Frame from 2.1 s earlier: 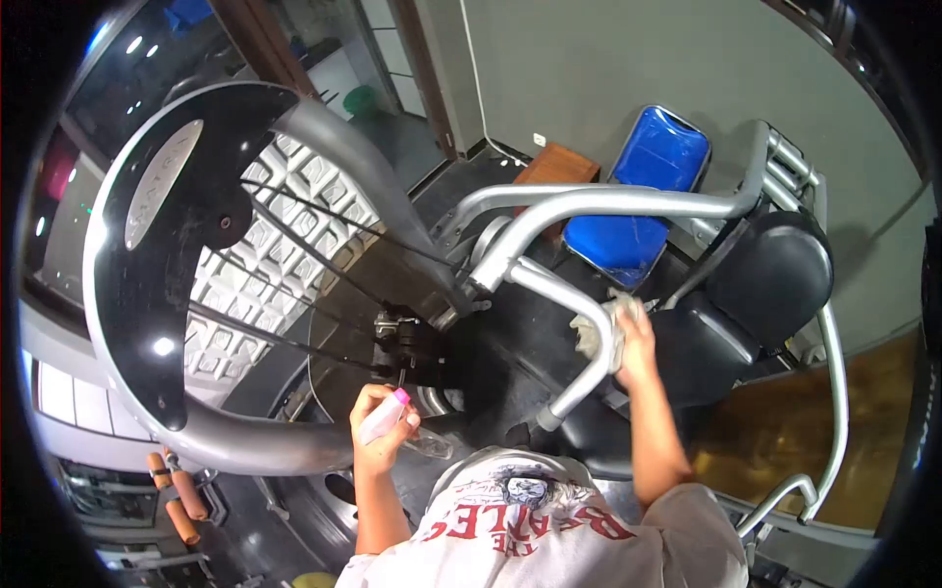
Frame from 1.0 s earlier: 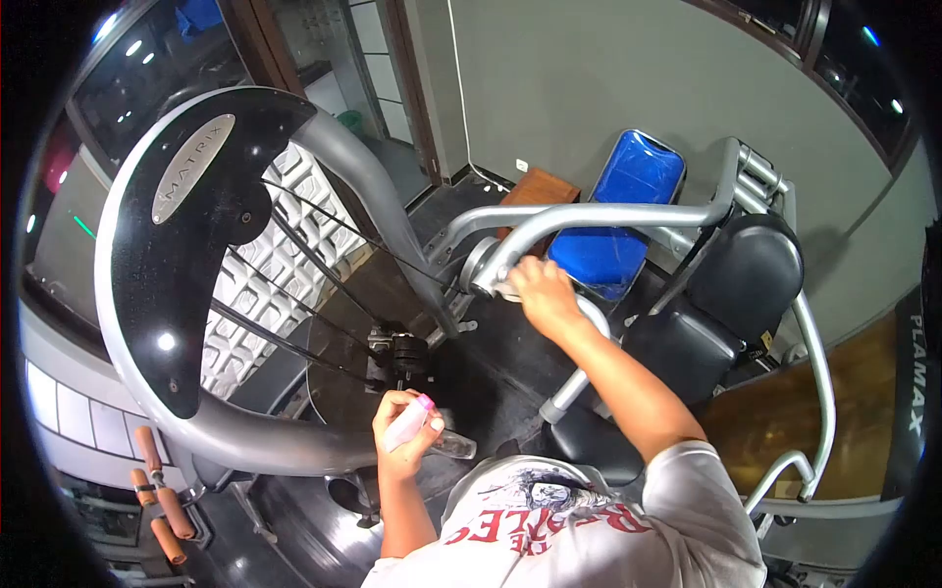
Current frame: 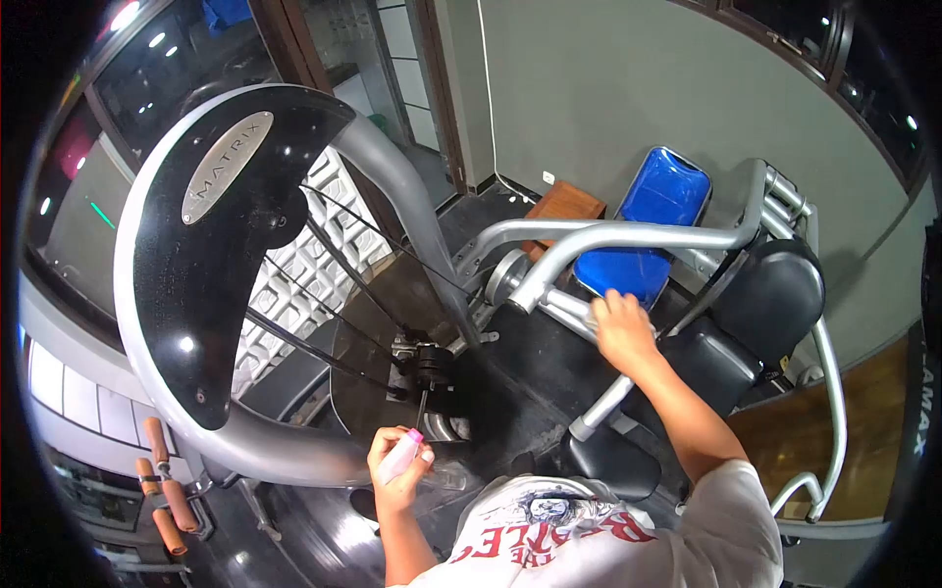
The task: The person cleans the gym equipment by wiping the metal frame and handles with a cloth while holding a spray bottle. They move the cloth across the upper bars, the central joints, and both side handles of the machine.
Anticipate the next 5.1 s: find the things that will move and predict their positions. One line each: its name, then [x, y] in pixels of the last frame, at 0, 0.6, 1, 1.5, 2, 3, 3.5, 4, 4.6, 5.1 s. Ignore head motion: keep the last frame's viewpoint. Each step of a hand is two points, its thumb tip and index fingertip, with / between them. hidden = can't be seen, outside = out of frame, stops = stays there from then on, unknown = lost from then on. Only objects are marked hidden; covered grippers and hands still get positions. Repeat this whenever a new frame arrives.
clear spray bottle with pink nozzle: [414, 462] [429, 442] [462, 436] [438, 448] [429, 440] [468, 408] [561, 475] [705, 545] [747, 551] [738, 545]
beige cleaning cloth: [598, 316] [615, 331] [585, 307] [548, 286] [560, 293] [637, 341] [607, 445] [767, 521] [807, 520] [768, 533]
left hand: [430, 451]/[410, 440] [445, 432]/[425, 419] [480, 430]/[457, 413] [454, 437]/[431, 423] [442, 430]/[421, 416] [488, 402]/[468, 384] [574, 472]/[567, 451] [720, 544]/[716, 540] [759, 550]/[758, 544] [750, 543]/[745, 540]
right hand: [597, 325]/[596, 308] [617, 336]/[616, 318] [588, 318]/[583, 308] [555, 295]/[547, 283] [566, 304]/[557, 288] [640, 329]/[641, 328] [606, 445]/[617, 433] [772, 526]/[774, 514] [809, 517]/[817, 511] [758, 542]/[771, 530]

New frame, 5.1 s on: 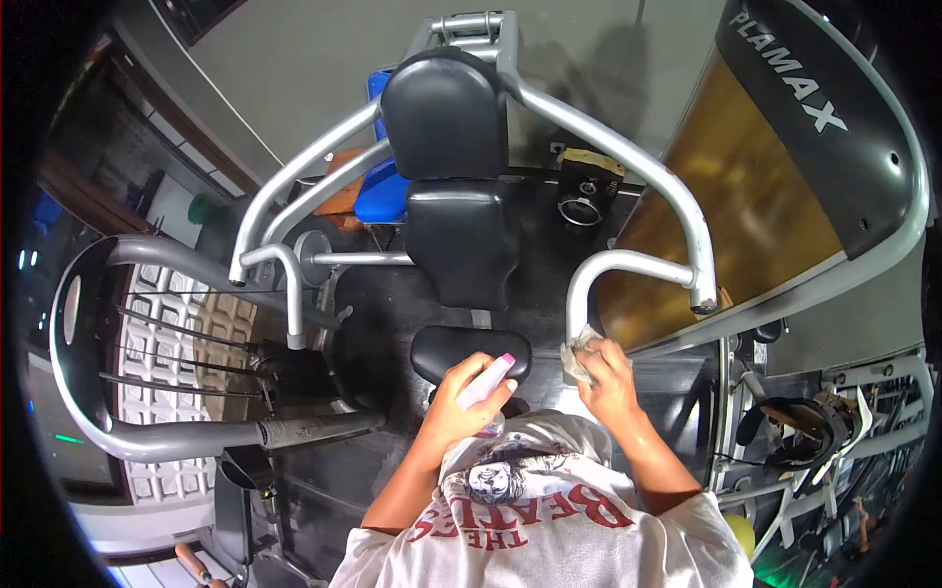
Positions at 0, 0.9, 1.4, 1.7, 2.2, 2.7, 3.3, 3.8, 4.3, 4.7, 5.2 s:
clear spray bottle with pink nozzle: [484, 391] [460, 397] [464, 405] [431, 424] [410, 464] [393, 500] [376, 529] [377, 535] [386, 546] [406, 543] [542, 495]
beige cleaning cloth: [581, 357] [584, 358] [579, 348] [579, 344] [577, 360] [573, 364] [572, 298] [576, 295] [581, 291] [597, 293] [597, 300]
left hand: [513, 384]/[500, 381] [485, 386]/[475, 384] [492, 400]/[481, 390] [457, 416]/[447, 409] [436, 458]/[427, 453] [418, 499]/[411, 492] [393, 523]/[386, 514] [396, 532]/[389, 524] [406, 542]/[399, 532] [427, 536]/[417, 526] [565, 480]/[553, 475]
right hand: [580, 374]/[575, 352] [586, 369]/[581, 351] [585, 359]/[575, 340] [585, 352]/[576, 331] [582, 371]/[574, 353] [583, 368]/[572, 354] [579, 308]/[573, 292] [585, 307]/[583, 288] [585, 301]/[585, 286] [590, 286]/[594, 282] [585, 295]/[592, 298]

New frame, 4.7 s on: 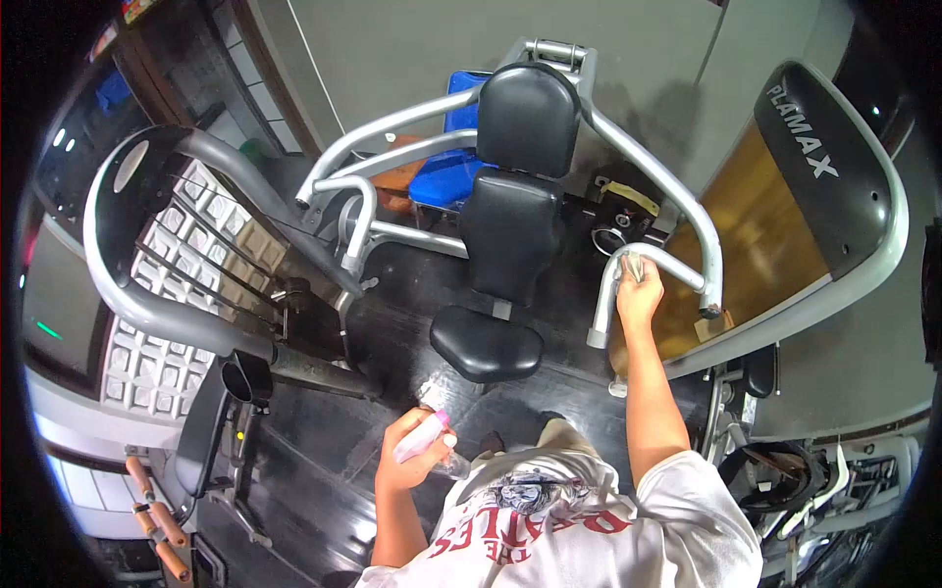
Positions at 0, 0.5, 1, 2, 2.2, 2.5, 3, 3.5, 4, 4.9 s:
clear spray bottle with pink nozzle: [428, 444] [573, 407] [595, 427] [612, 394] [610, 393] [604, 396] [591, 377] [559, 330] [487, 341] [496, 361]
beige cleaning cloth: [631, 268] [630, 276] [625, 296] [629, 278] [620, 326] [624, 305] [627, 302] [626, 288] [633, 237] [612, 247]
left hand: [453, 439]/[445, 427] [594, 397]/[584, 391] [611, 414]/[600, 413] [624, 383]/[617, 380] [623, 380]/[615, 377] [616, 380]/[606, 377] [608, 365]/[599, 359] [583, 325]/[569, 321] [510, 334]/[502, 328] [515, 354]/[509, 349]
right hand: [627, 260]/[630, 259] [621, 269]/[626, 273] [614, 292]/[624, 299] [623, 266]/[622, 271] [611, 308]/[613, 315] [616, 292]/[617, 296] [619, 282]/[618, 287] [624, 270]/[620, 277] [634, 250]/[630, 238] [591, 293]/[593, 284]

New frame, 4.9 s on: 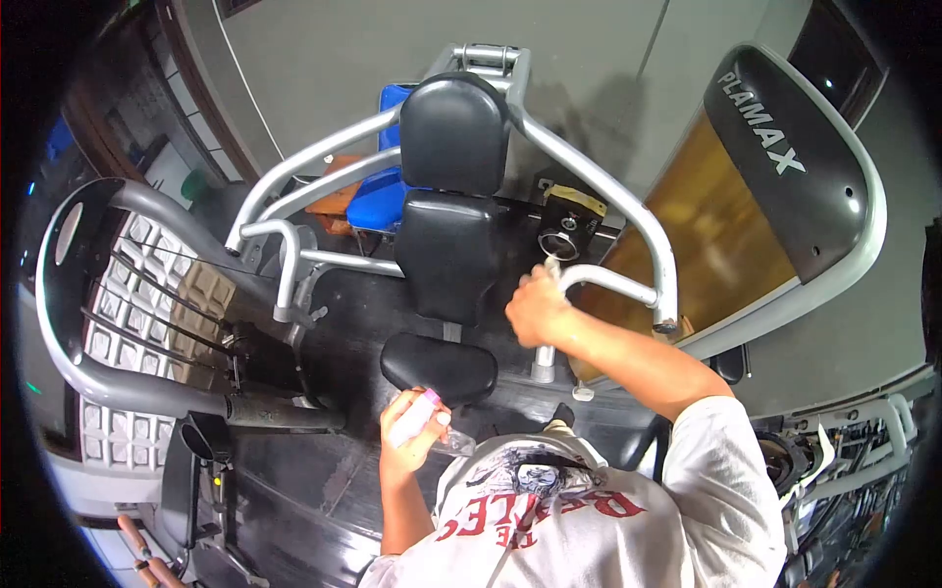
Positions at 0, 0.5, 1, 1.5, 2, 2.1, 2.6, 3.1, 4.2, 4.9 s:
clear spray bottle with pink nozzle: [424, 423] [419, 432] [415, 430] [406, 414] [391, 416] [389, 417] [402, 401] [435, 402] [462, 381] [530, 420]
beige cleaning cloth: [548, 275] [588, 271] [603, 253] [620, 279] [616, 275] [625, 278] [620, 274] [605, 268] [658, 233] [558, 142]
left hand: [444, 415]/[437, 409] [435, 422]/[426, 416] [431, 421]/[422, 413] [421, 401]/[410, 395] [400, 400]/[392, 392] [397, 402]/[386, 394] [413, 386]/[402, 376] [453, 395]/[444, 387] [472, 370]/[461, 365] [525, 405]/[512, 408]
right hand: [527, 329]/[530, 317] [575, 254]/[582, 260] [598, 249]/[606, 251] [617, 254]/[624, 261] [603, 281]/[620, 266] [616, 286]/[629, 275] [611, 290]/[624, 276] [604, 283]/[619, 255] [655, 237]/[662, 227] [555, 142]/[562, 130]

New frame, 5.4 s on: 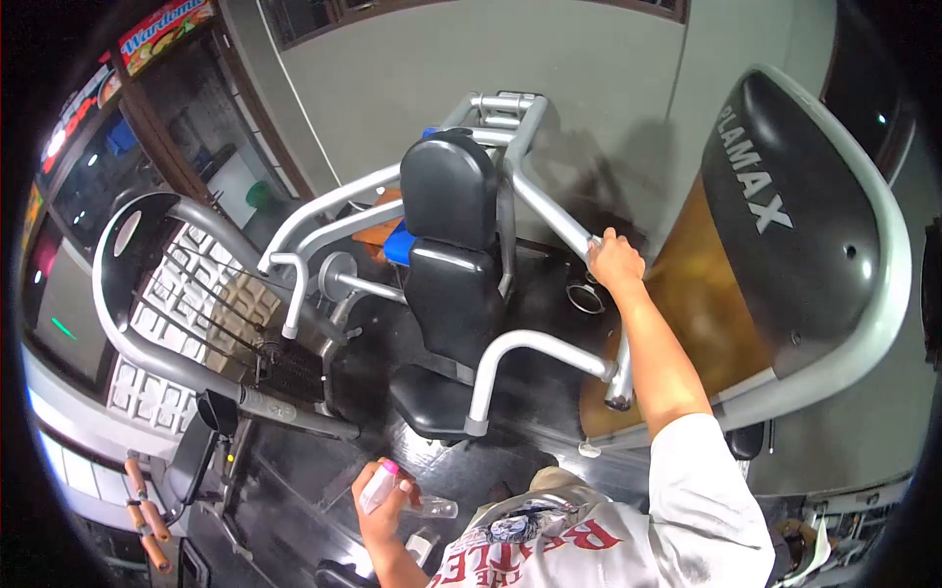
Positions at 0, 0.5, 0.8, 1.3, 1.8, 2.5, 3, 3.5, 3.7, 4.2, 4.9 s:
clear spray bottle with pink nozzle: [397, 494] [367, 507] [355, 498] [369, 437] [367, 425] [365, 473] [378, 484] [411, 442] [429, 414] [426, 429] [401, 493]
beige cleaning cloth: [596, 248] [629, 331] [630, 368] [627, 291] [548, 206] [610, 282] [627, 359] [632, 298] [612, 257] [566, 221] [631, 318]
left hand: [405, 483]/[397, 477] [376, 499]/[370, 490] [361, 489]/[357, 479] [377, 427]/[370, 423] [371, 410]/[363, 405] [377, 464]/[369, 459] [392, 478]/[386, 469] [426, 423]/[421, 427] [442, 394]/[436, 403] [438, 423]/[427, 415] [413, 488]/[408, 477]
right hand: [592, 245]/[609, 240] [627, 330]/[651, 323] [627, 367]/[652, 364] [624, 291]/[640, 287] [543, 205]/[554, 199] [605, 285]/[619, 274] [624, 362]/[646, 357] [628, 296]/[643, 292] [607, 259]/[620, 254] [564, 222]/[573, 214] [630, 314]/[648, 312]

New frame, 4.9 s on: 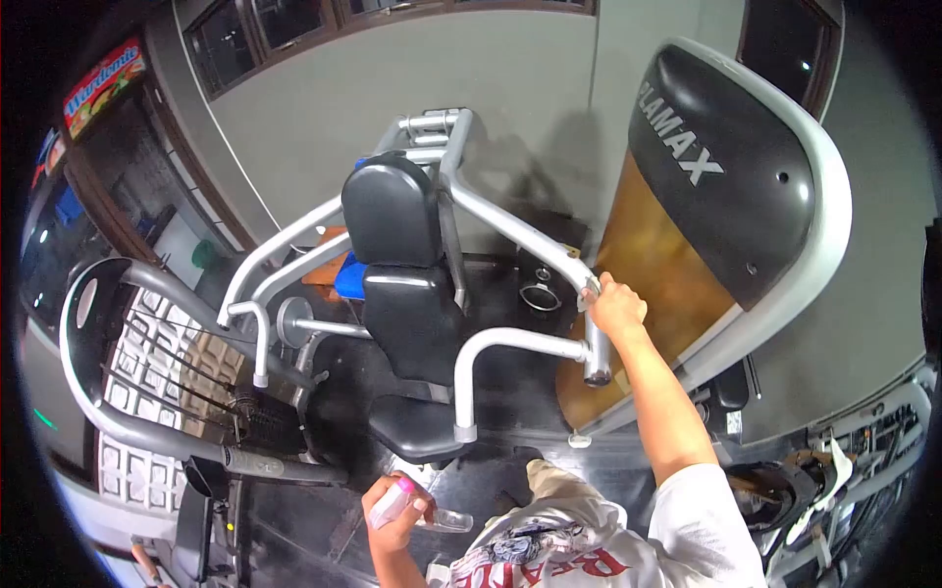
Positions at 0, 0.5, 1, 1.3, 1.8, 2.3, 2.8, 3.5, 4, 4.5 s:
clear spray bottle with pink nozzle: [411, 510] [443, 463] [491, 396] [497, 392] [497, 391] [497, 388] [500, 387] [504, 383] [501, 381] [493, 377]
beige cleaning cloth: [590, 295] [600, 332] [526, 233] [498, 213] [545, 248] [595, 327] [597, 311] [607, 343] [607, 325] [582, 276]
left hand: [421, 501]/[413, 492] [460, 457]/[453, 448] [514, 397]/[506, 383] [520, 390]/[514, 378] [515, 385]/[506, 374] [508, 387]/[498, 375] [508, 386]/[500, 377] [518, 375]/[506, 366] [511, 376]/[502, 366] [502, 372]/[494, 359]
right hand: [588, 292]/[605, 287] [598, 332]/[615, 326] [524, 231]/[531, 223] [497, 217]/[501, 210] [544, 251]/[552, 240] [594, 331]/[611, 325] [593, 313]/[610, 305] [604, 348]/[616, 332] [604, 329]/[616, 316] [583, 282]/[590, 266]

